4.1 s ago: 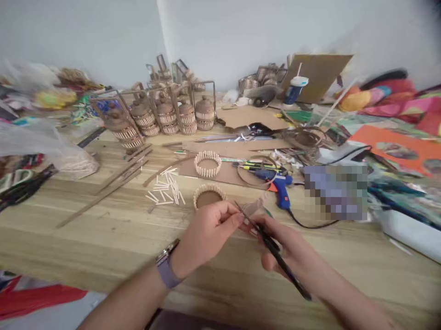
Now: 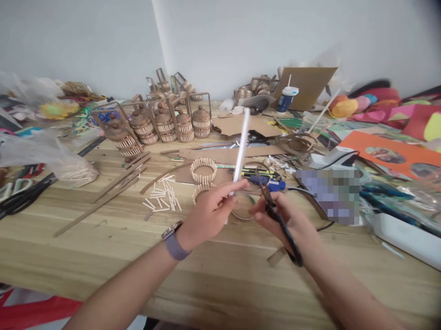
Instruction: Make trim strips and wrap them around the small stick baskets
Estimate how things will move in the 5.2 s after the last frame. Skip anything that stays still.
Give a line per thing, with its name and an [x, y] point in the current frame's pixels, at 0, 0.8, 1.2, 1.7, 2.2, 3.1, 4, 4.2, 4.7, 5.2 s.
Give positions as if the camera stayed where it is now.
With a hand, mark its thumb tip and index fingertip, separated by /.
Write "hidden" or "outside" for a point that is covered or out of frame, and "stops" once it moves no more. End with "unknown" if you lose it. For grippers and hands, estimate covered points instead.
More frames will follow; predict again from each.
black-handled scissors: [277, 218] [263, 227] [270, 206] [272, 166] [271, 211] [259, 233] [259, 233] [260, 231] [255, 237] [258, 239]
long white-backed trim strip: [240, 158] [213, 173] [218, 180] [217, 180] [216, 168] [220, 175] [221, 175] [225, 176] [221, 183] [224, 185]
left hand: [236, 198]/[248, 184] [232, 214]/[235, 187] [233, 210]/[231, 181] [236, 201]/[227, 171] [235, 192]/[233, 165] [239, 207]/[241, 179] [241, 208]/[241, 181] [235, 197]/[227, 176] [231, 193]/[229, 209] [235, 199]/[233, 213]
right hand: [252, 213]/[261, 207] [246, 225]/[244, 219] [272, 195]/[249, 196] [268, 143]/[253, 156] [270, 206]/[251, 205] [255, 234]/[243, 231] [245, 235]/[247, 238] [247, 233]/[249, 236] [249, 242]/[243, 241] [256, 240]/[244, 242]

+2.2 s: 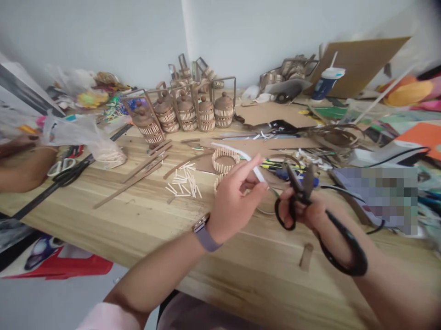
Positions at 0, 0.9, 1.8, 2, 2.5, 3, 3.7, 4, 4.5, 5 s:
black-handled scissors: [310, 207] [290, 229] [289, 230] [290, 228] [285, 233] [288, 236] [294, 238] [295, 238] [289, 239] [289, 239]
long white-backed trim strip: [245, 157] [248, 164] [249, 165] [254, 166] [248, 173] [253, 175] [261, 179] [262, 180] [256, 182] [256, 180]
left hand: [265, 184]/[265, 154] [268, 200]/[272, 171] [270, 201]/[272, 172] [265, 189]/[256, 167] [260, 185]/[256, 201] [265, 191]/[261, 206] [274, 201]/[268, 218] [275, 202]/[269, 220] [262, 190]/[255, 207] [263, 194]/[258, 211]
right hand: [312, 202]/[282, 199] [288, 230]/[268, 225] [274, 230]/[272, 233] [278, 228]/[274, 232] [280, 237]/[268, 235] [289, 236]/[269, 237] [306, 236]/[273, 235] [304, 234]/[274, 236] [287, 238]/[268, 240] [302, 244]/[266, 240]

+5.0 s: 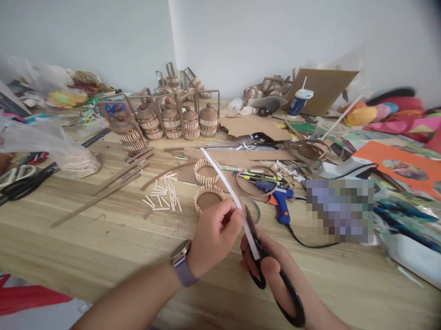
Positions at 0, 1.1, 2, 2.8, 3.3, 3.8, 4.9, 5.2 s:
long white-backed trim strip: [233, 194] [236, 195] [235, 198] [240, 196] [245, 203] [238, 208] [245, 214] [247, 217]
left hand: [239, 210]/[234, 227] [245, 216]/[239, 236] [239, 210]/[234, 224] [245, 216]/[241, 230] [244, 214]/[238, 230] [238, 210]/[233, 224] [246, 218]/[241, 234] [248, 222]/[245, 237]
right hand: [272, 265]/[243, 257] [270, 260]/[244, 258] [269, 263]/[242, 254] [263, 258]/[244, 257] [268, 255]/[244, 255] [262, 257]/[243, 260] [264, 259]/[241, 253] [266, 255]/[243, 252]

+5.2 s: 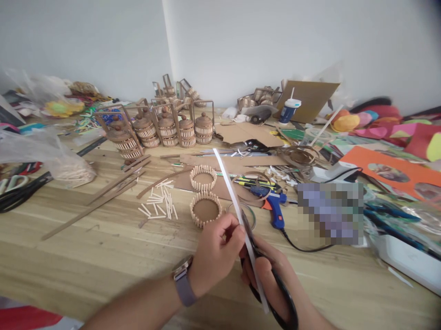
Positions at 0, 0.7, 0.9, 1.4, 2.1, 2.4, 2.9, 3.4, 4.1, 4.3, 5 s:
long white-backed trim strip: [241, 223] [240, 231] [240, 232] [244, 237] [240, 241] [245, 246] [249, 245] [245, 248] [243, 251] [248, 254] [246, 256]
left hand: [243, 227]/[240, 243] [236, 219]/[230, 234] [236, 219]/[230, 235] [241, 226]/[237, 243] [231, 214]/[226, 231] [236, 221]/[231, 238] [242, 229]/[238, 246] [239, 223]/[234, 242] [231, 215]/[227, 230] [237, 221]/[233, 236] [229, 211]/[226, 228]
right hand: [259, 259]/[239, 258] [255, 266]/[236, 263] [257, 263]/[239, 264] [257, 262]/[236, 257] [251, 267]/[238, 267] [255, 262]/[238, 263] [260, 263]/[238, 258] [258, 263]/[238, 259] [250, 266]/[238, 268] [255, 265]/[237, 262] [252, 267]/[241, 267]

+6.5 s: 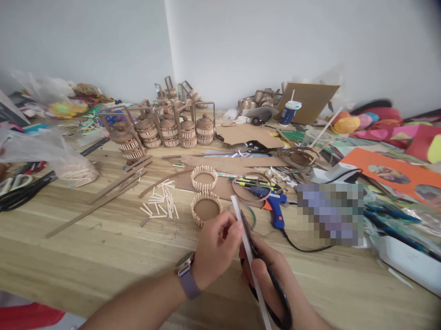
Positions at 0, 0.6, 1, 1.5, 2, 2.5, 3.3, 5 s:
black-handled scissors: [256, 258] [252, 260] [253, 257] [254, 255] [256, 253] [289, 243] [333, 269] [333, 269]
long white-backed trim strip: [251, 260] [247, 262] [250, 266] [252, 267] [255, 269] [239, 273] [208, 281] [199, 297]
small brown cardboard scrap: hidden hidden hidden hidden hidden [279, 278] [259, 277] hidden
left hand: [238, 219]/[233, 237] [229, 211]/[227, 224] [234, 216]/[232, 230] [239, 221]/[236, 234] [242, 227]/[240, 241] [223, 205]/[223, 219] [209, 202]/[208, 216] [214, 211]/[211, 228]
right hand: [255, 262]/[240, 262] [249, 264]/[239, 267] [252, 261]/[239, 264] [254, 259]/[237, 257] [255, 257]/[238, 256] [275, 249]/[274, 235] [265, 263]/[266, 275] unknown

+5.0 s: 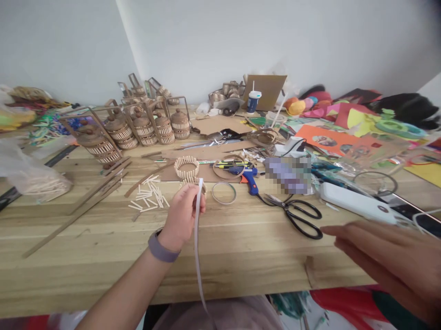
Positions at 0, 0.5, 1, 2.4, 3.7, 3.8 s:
long white-backed trim strip: [197, 252] [185, 250] [181, 257] [210, 203] [212, 207] [213, 207]
left hand: [199, 187]/[199, 201] [210, 188]/[206, 203] [225, 195]/[221, 208] [206, 206]/[207, 205] [206, 210]/[206, 212] [206, 210]/[205, 211]

